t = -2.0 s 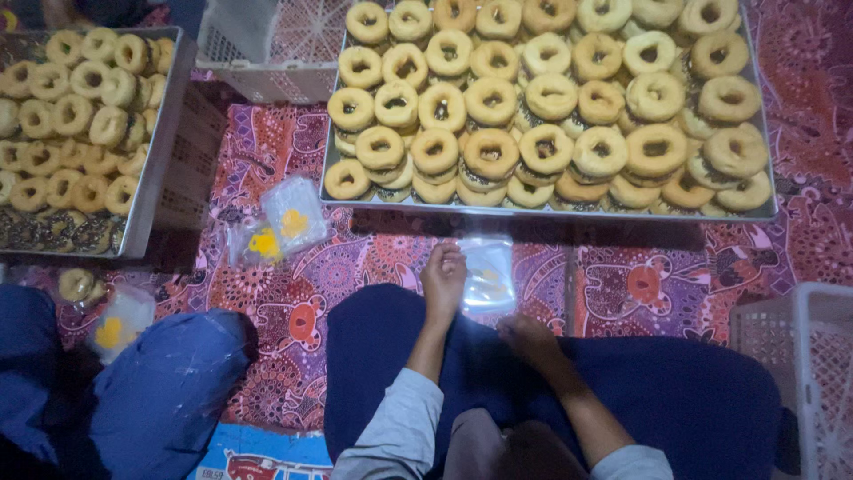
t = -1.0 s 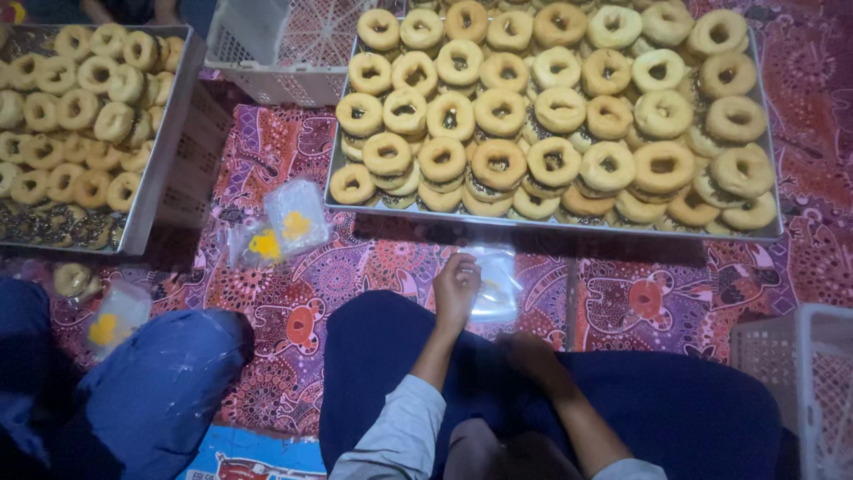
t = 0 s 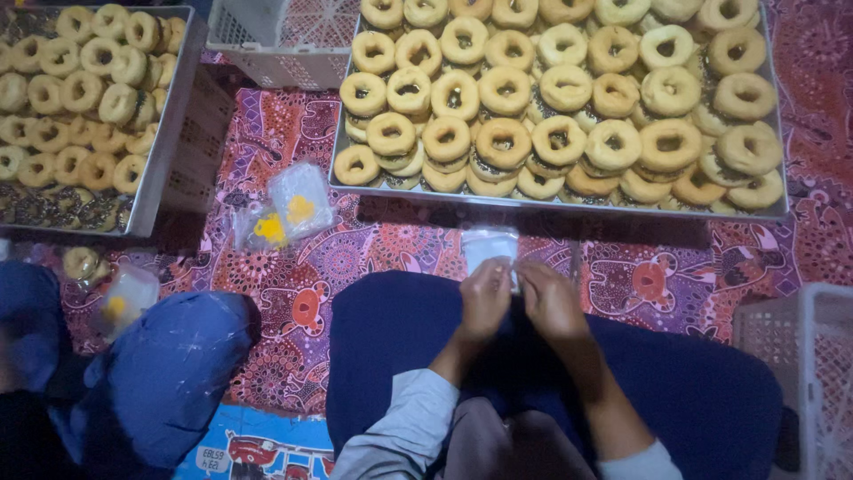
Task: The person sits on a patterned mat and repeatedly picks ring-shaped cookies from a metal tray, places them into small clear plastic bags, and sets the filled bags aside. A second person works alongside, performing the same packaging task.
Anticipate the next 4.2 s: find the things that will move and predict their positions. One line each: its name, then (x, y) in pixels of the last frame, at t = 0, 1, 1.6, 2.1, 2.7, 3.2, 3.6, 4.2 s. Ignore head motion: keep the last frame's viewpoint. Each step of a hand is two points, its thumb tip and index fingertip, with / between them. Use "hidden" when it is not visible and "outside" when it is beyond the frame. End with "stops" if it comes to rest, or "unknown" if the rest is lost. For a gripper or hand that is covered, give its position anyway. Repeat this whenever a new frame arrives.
ring cookie with chocolate sprinkles: (503, 143) (532, 243) (485, 247) (420, 361) (426, 352) (435, 362) (418, 323) (388, 305)
clear plastic bag with yellow logo: (510, 277) (423, 213) (483, 246) (419, 352) (423, 349) (433, 359) (417, 323) (391, 306)
left hand: (505, 268)/(506, 261) (388, 208)/(419, 193) (518, 323)/(463, 266) (401, 331)/(411, 324) (407, 346)/(405, 328) (407, 352)/(419, 334) (393, 332)/(396, 328) (362, 326)/(369, 331)
right hand: (522, 277)/(515, 264) (529, 273)/(539, 221) (486, 275)/(504, 234) (424, 356)/(425, 353) (450, 344)/(441, 325) (452, 333)/(441, 319) (436, 318)/(435, 313) (428, 316)/(431, 316)

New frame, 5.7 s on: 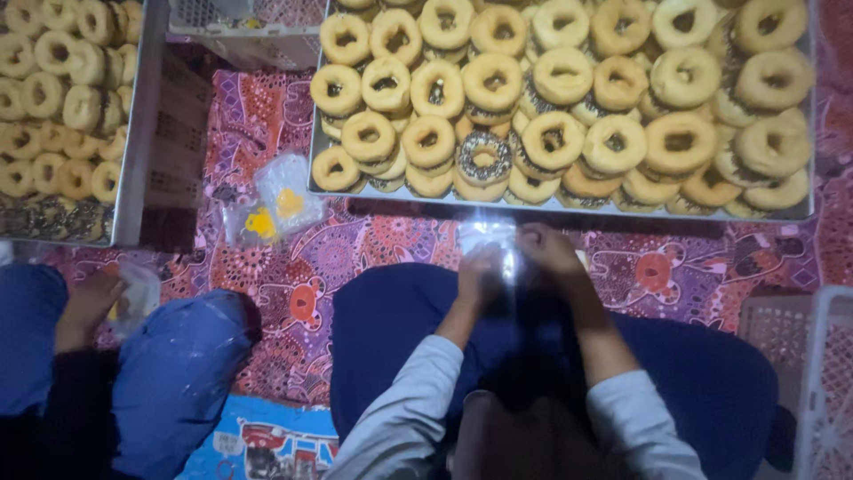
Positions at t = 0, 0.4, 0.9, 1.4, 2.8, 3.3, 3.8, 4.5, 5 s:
ring cookie with chocolate sprinkles: (482, 157) (482, 157) (482, 157) (482, 157) (447, 216) (399, 314) (397, 359) (390, 343) (406, 345)
clear plastic bag with yellow logo: (501, 253) (500, 262) (502, 269) (493, 267) (427, 207) (394, 308) (395, 353) (389, 337) (405, 339)
left hand: (498, 261)/(499, 252) (497, 259)/(493, 254) (518, 274)/(506, 251) (485, 256)/(485, 248) (427, 216)/(455, 184) (431, 328)/(405, 308) (376, 322)/(379, 312) (377, 329)/(378, 319) (371, 345)/(370, 327)
right hand: (516, 244)/(524, 233) (514, 265)/(513, 259) (535, 241)/(516, 232) (504, 283)/(500, 271) (439, 247)/(445, 198) (427, 319)/(409, 299) (383, 349)/(387, 343) (409, 328)/(398, 310) (432, 357)/(418, 321)

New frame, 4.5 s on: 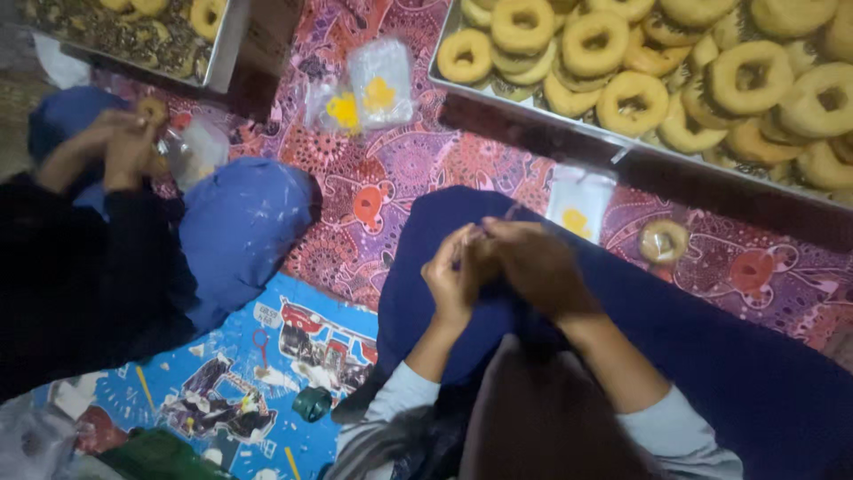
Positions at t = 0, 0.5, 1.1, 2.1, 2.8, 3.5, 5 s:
ring cookie with chocolate sprinkles: (480, 260) (493, 268) (476, 243) hidden hidden hidden hidden
clear plastic bag with yellow logo: hidden hidden hidden (591, 218) (578, 211) (566, 229) (600, 215)
left hand: (470, 243)/(470, 235) (465, 255)/(467, 237) (457, 258)/(455, 269) (571, 202)/(572, 199) (575, 213)/(573, 204) (549, 201)/(544, 176) (597, 242)/(606, 229)
right hand: (509, 249)/(505, 227) (511, 289)/(504, 250) (518, 244)/(517, 255) (616, 204)/(628, 197) (576, 239)/(599, 231) (576, 246)/(586, 242) (600, 245)/(599, 229)

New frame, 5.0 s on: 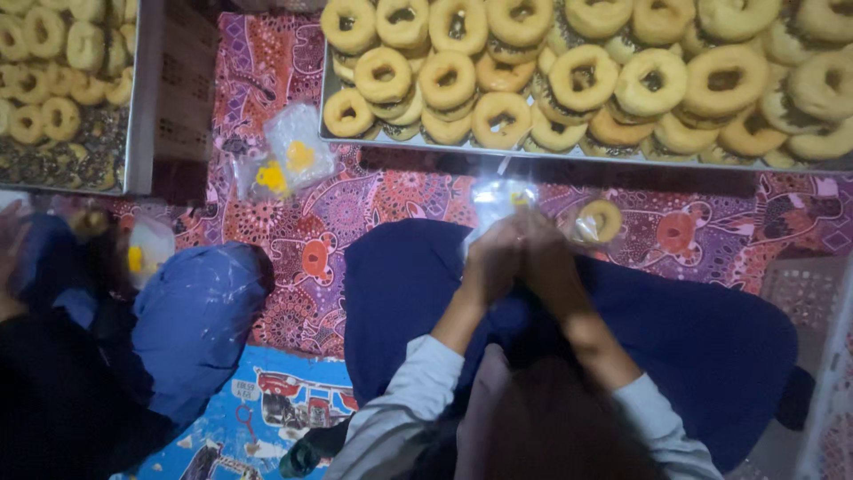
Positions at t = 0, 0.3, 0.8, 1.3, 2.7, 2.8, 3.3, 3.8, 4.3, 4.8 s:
ring cookie with chocolate sprinkles: (598, 221) (598, 221) (598, 221) (598, 221) (598, 221) (598, 221) (598, 221) (598, 221) (598, 221) (595, 240)
ring cookie with chocolate sprinkles: (584, 77) (584, 77) (573, 150) (483, 182) (393, 281) (389, 286) (425, 314) (419, 299) (571, 237) (585, 242)
clear plastic bag with yellow logo: (598, 221) (598, 221) (598, 221) (598, 221) (598, 221) (598, 221) (598, 221) (598, 221) (598, 221) (595, 240)
clear plastic bag with yellow logo: (509, 211) (492, 202) (451, 170) (479, 177) (396, 278) (390, 284) (423, 313) (419, 299) (571, 237) (586, 241)
left hand: (514, 235)/(517, 222) (475, 168)/(466, 155) (410, 165)/(445, 145) (469, 193)/(454, 171) (398, 298)/(378, 283) (372, 287)/(353, 267) (401, 296)/(405, 290) (399, 306)/(402, 315) (542, 242)/(543, 237) (588, 236)/(593, 223)
right hand: (515, 238)/(512, 223) (507, 228)/(504, 208) (580, 181)/(602, 114) (490, 209)/(502, 163) (435, 308)/(429, 283) (427, 307)/(419, 295) (445, 290)/(430, 282) (434, 273)/(446, 283) (574, 222)/(573, 224) (581, 242)/(588, 226)

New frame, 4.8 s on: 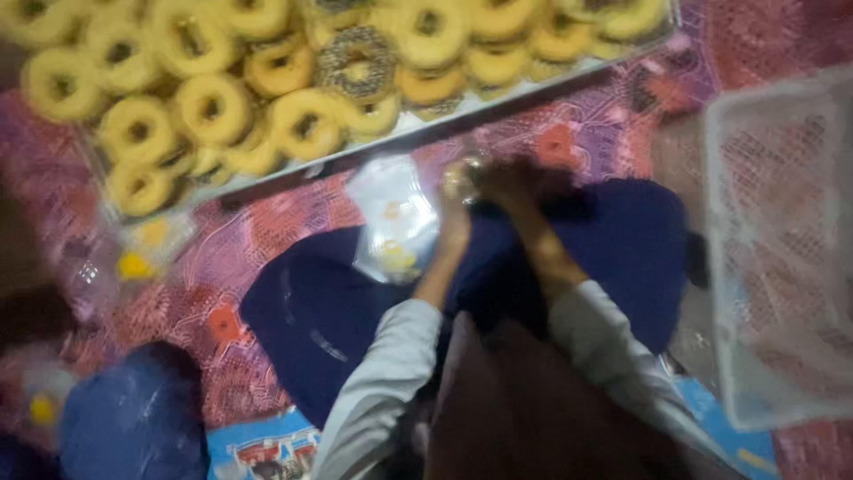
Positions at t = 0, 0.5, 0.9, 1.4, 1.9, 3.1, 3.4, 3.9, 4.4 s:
ring cookie with chocolate sprinkles: (357, 63) (357, 63) (357, 63) (357, 63) (357, 63) (287, 234) (310, 226) (321, 337) (319, 333)
clear plastic bag with yellow logo: (395, 249) (395, 249) (389, 238) (355, 254) (301, 211) (232, 244) (275, 233) (313, 339) (311, 335)
left hand: (457, 182)/(457, 163) (439, 223)/(428, 215) (366, 206)/(366, 200) (327, 245)/(280, 218) (317, 246)/(251, 236) (219, 255)/(228, 189) (311, 241)/(333, 201) (297, 350)/(296, 343) (305, 316)/(305, 306)
right hand: (458, 186)/(457, 167) (567, 178)/(577, 161) (635, 189)/(647, 171) (346, 234)/(344, 225) (342, 254)/(314, 231) (292, 277)/(262, 228) (314, 256)/(287, 207) (326, 320)/(326, 311) (301, 309)/(306, 304)

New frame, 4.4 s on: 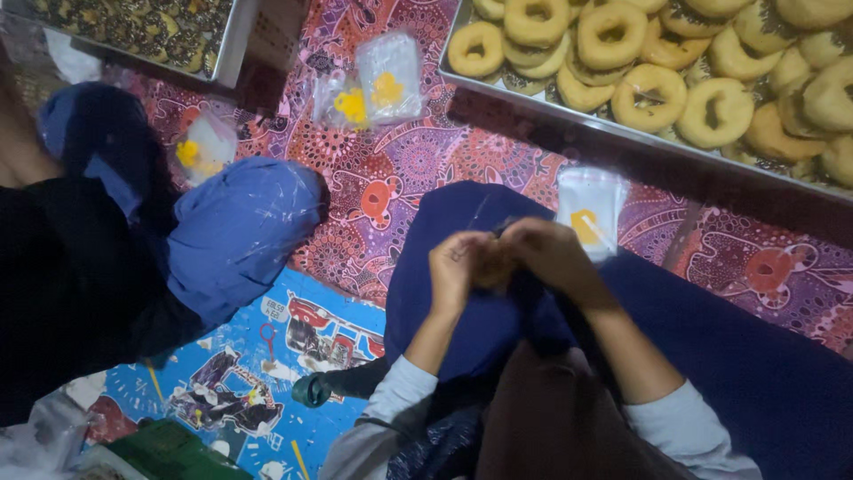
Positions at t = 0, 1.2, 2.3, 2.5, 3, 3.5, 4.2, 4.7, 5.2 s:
ring cookie with chocolate sprinkles: (492, 263) (485, 271) (495, 267) (548, 252) (671, 234) stops
ring cookie with chocolate sprinkles: (837, 100) (837, 100) (837, 100) (837, 100) (837, 100) (837, 100) outside (689, 144) (585, 177)
clear plastic bag with yellow logo: (492, 259) (485, 265) (495, 268) (548, 252) (671, 234) stops
clear plastic bag with yellow logo: hidden hidden hidden hidden (573, 207) (635, 199) (640, 110) (660, 110) (575, 168)
left hand: (478, 241)/(486, 235) (475, 250)/(489, 245) (469, 272)/(465, 289) (531, 265)/(526, 271) (570, 214)/(568, 217) (613, 185)/(613, 170) (614, 78)/(628, 76) (587, 78)/(632, 54) (589, 247)/(595, 201)
right hand: (510, 234)/(510, 235) (511, 213)/(506, 197) (517, 270)/(517, 274) (561, 259)/(561, 256) (624, 219)/(634, 189) (666, 220)/(676, 199) (846, 108)/(835, 56) (663, 182)/(738, 126) (603, 209)/(604, 164)

